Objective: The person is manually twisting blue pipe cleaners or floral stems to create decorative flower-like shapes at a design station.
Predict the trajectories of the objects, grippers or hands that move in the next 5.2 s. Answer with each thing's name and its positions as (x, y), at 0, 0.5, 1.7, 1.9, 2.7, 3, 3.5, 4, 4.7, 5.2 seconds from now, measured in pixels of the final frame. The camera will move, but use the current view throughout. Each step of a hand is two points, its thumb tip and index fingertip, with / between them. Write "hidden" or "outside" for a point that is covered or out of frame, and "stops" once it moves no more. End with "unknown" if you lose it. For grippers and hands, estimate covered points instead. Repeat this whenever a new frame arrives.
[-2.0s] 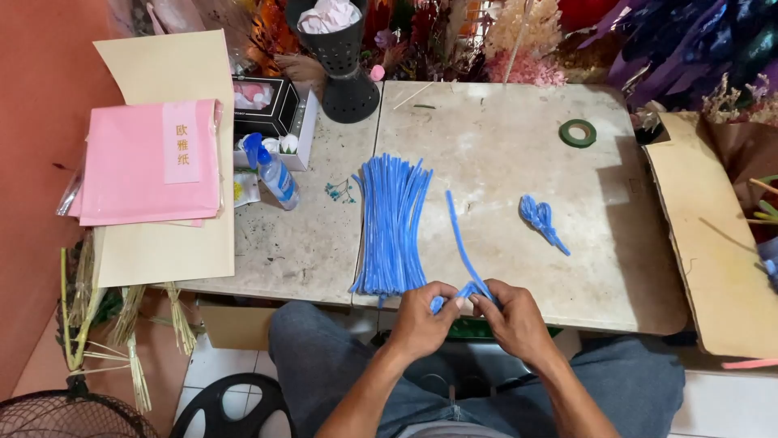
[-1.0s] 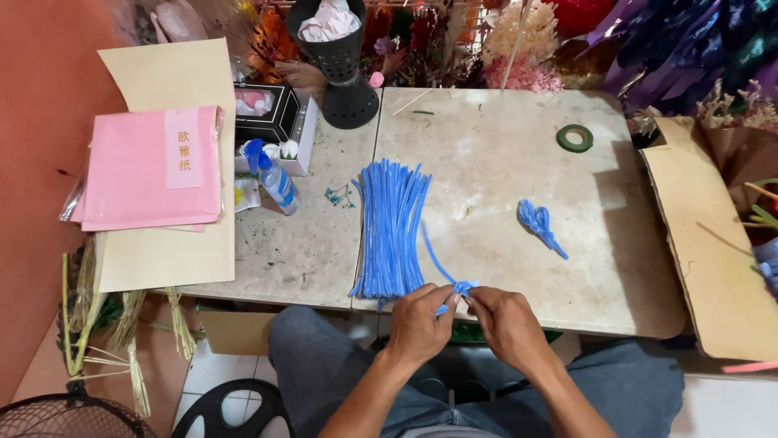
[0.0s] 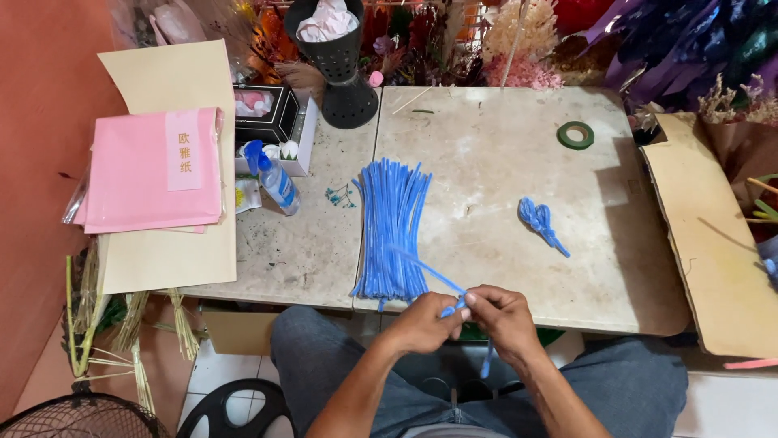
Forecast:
blue pipe cleaner petal with long stem: (466, 299) (487, 295) (465, 314) (464, 315) (486, 299) (499, 292) (457, 292) (462, 293) (467, 299) (462, 303)
short blue pipe cleaner: hidden (427, 313) (455, 285) (459, 283) (459, 285) (415, 255) (453, 281) (462, 293) (451, 299) hidden
left hand: (472, 310)/(459, 335) (435, 275)/(456, 280) (461, 289)/(456, 283) (462, 288)/(454, 285) (452, 284)/(457, 295) (414, 257)/(416, 283) (454, 284)/(448, 284) (458, 297)/(455, 301) (460, 305)/(465, 298) (467, 302)/(462, 304)
right hand: (468, 297)/(463, 302) (492, 289)/(485, 296) (466, 315)/(458, 322) (464, 316)/(457, 323) (490, 298)/(482, 304) (505, 289)/(501, 294) (465, 289)/(456, 293) (471, 293)/(464, 295) (477, 299)/(474, 291) (470, 303)/(463, 297)

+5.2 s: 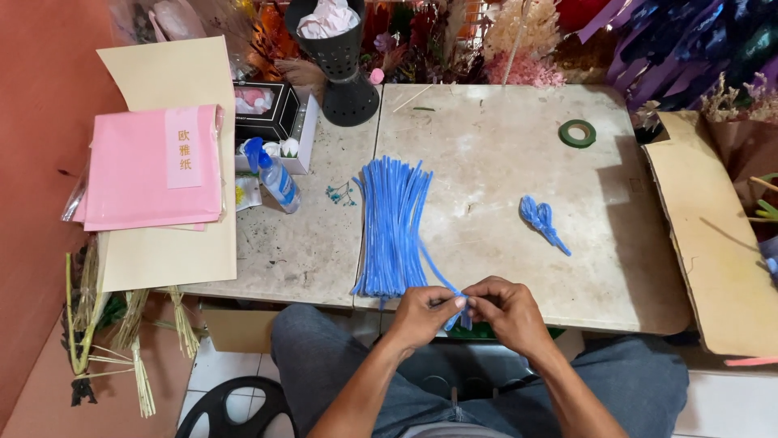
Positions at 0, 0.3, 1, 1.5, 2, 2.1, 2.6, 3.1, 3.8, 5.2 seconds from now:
blue pipe cleaner petal with long stem: (463, 302) (461, 305) (464, 321) (479, 313) (474, 313) (475, 313) (480, 278) (482, 290) (483, 286) (484, 301)
left hand: (468, 301)/(463, 303) (465, 298)/(460, 307) (464, 316)/(460, 334) (482, 336)/(472, 354) (484, 349)/(469, 367) (484, 346)/(469, 365) (474, 303)/(461, 324) (474, 302)/(458, 322) (474, 298)/(486, 296) (473, 312)/(466, 318)
right hand: (470, 302)/(464, 295) (468, 306)/(463, 299) (522, 292)/(518, 298) (485, 260)/(475, 261) (467, 270)/(458, 269) (471, 267)/(460, 267) (505, 243)/(487, 240) (499, 250)/(489, 253) (493, 273)/(485, 290) (476, 289)/(496, 319)

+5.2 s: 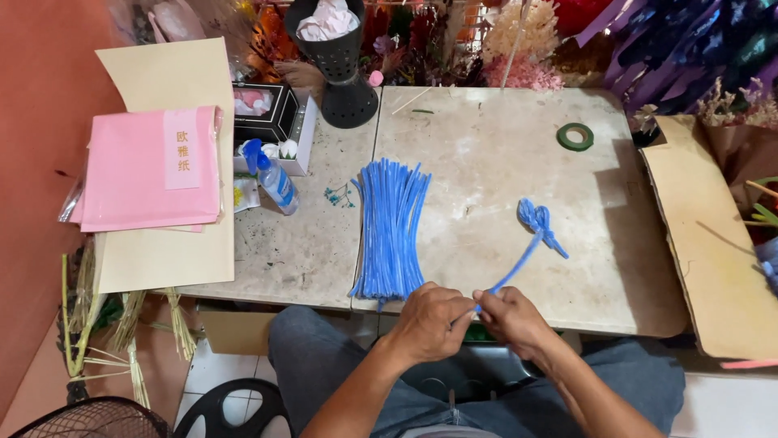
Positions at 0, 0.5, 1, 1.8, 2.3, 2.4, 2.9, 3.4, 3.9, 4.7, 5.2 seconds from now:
blue pipe cleaner petal with long stem: (481, 304) (478, 309) (479, 306) (451, 292) (466, 298) (460, 293) (480, 293) (475, 306) (477, 293) (477, 291) (502, 275)
left hand: (471, 314)/(464, 321) (473, 310)/(469, 320) (475, 317)/(455, 331) (450, 300)/(451, 294) (464, 310)/(468, 309) (457, 303)/(461, 297) (464, 307)/(465, 299) (463, 303)/(465, 307) (473, 311)/(460, 328) (471, 315)/(452, 331) (461, 307)/(459, 313)
right hand: (474, 292)/(494, 322) (478, 309)/(492, 329) (473, 310)/(486, 332) (520, 278)/(504, 301) (510, 250)/(481, 256) (497, 271)/(476, 270) (481, 291)/(477, 302) (477, 307)/(478, 320) (478, 292)/(473, 294) (475, 295)/(474, 294) (493, 277)/(500, 297)

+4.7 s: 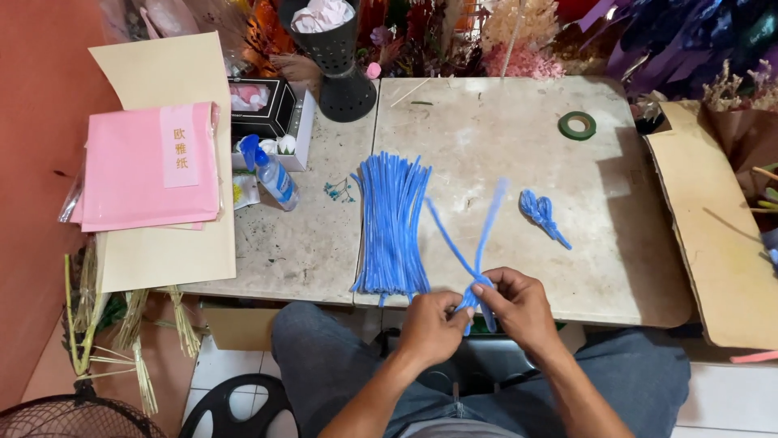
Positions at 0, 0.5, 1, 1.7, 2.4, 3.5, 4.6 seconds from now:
blue pipe cleaner petal with long stem: (478, 283) (503, 267) (500, 267) (500, 267) (480, 291) (479, 285) (479, 276)
left hand: (472, 307)/(453, 325) (462, 300)/(460, 306) (469, 301)/(470, 318) (474, 313)/(479, 322) (435, 287)/(442, 282) (474, 312)/(476, 327) (475, 303)/(482, 314)
right hand: (476, 287)/(475, 287) (494, 269)/(501, 289) (492, 270)/(501, 289) (493, 273)/(495, 286) (476, 297)/(484, 313) (479, 277)/(483, 295) (474, 286)/(482, 292)

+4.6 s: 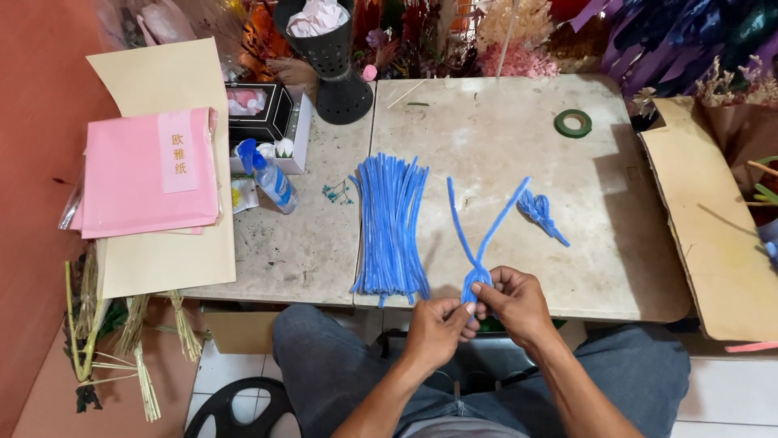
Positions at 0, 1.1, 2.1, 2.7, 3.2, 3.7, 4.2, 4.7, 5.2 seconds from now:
blue pipe cleaner petal with long stem: (478, 275) (476, 276) (465, 267) (461, 259) (452, 259) (465, 274) (466, 268) (461, 257) (457, 253)
left hand: (474, 302)/(482, 313) (460, 296)/(454, 320) (465, 290)/(472, 298) (463, 281)/(467, 290) (450, 280)/(450, 300) (459, 291)/(465, 302) (466, 287)/(457, 311) (461, 275)/(468, 282) (460, 272)/(464, 276)
right hand: (473, 285)/(481, 291) (479, 282)/(476, 288) (473, 286)/(468, 278) (469, 289)/(469, 287) (458, 306)/(452, 290) (481, 262)/(475, 266) (478, 271)/(466, 263) (470, 281)/(468, 270) (468, 282)/(469, 278)

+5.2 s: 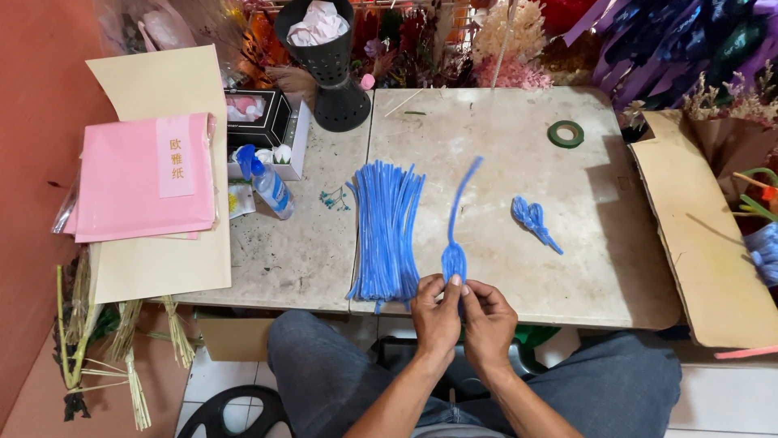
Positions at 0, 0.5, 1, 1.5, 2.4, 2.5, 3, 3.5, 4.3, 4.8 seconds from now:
left hand: (456, 277)/(460, 282) (465, 283)/(472, 284) (462, 280)/(469, 282) (462, 280)/(464, 279) (455, 287)/(456, 293) (456, 288)/(457, 285) (460, 292)/(457, 283) (460, 292)/(456, 285) (466, 289)/(475, 284) (467, 290)/(473, 291)
right hand: (465, 288)/(466, 284) (462, 293)/(459, 295) (469, 288)/(451, 288) (466, 291)/(461, 308) (471, 293)/(474, 312) (472, 293)/(474, 311) (470, 293)/(473, 310) (467, 293)/(476, 314) (468, 297)/(475, 318) (469, 300)/(463, 315)

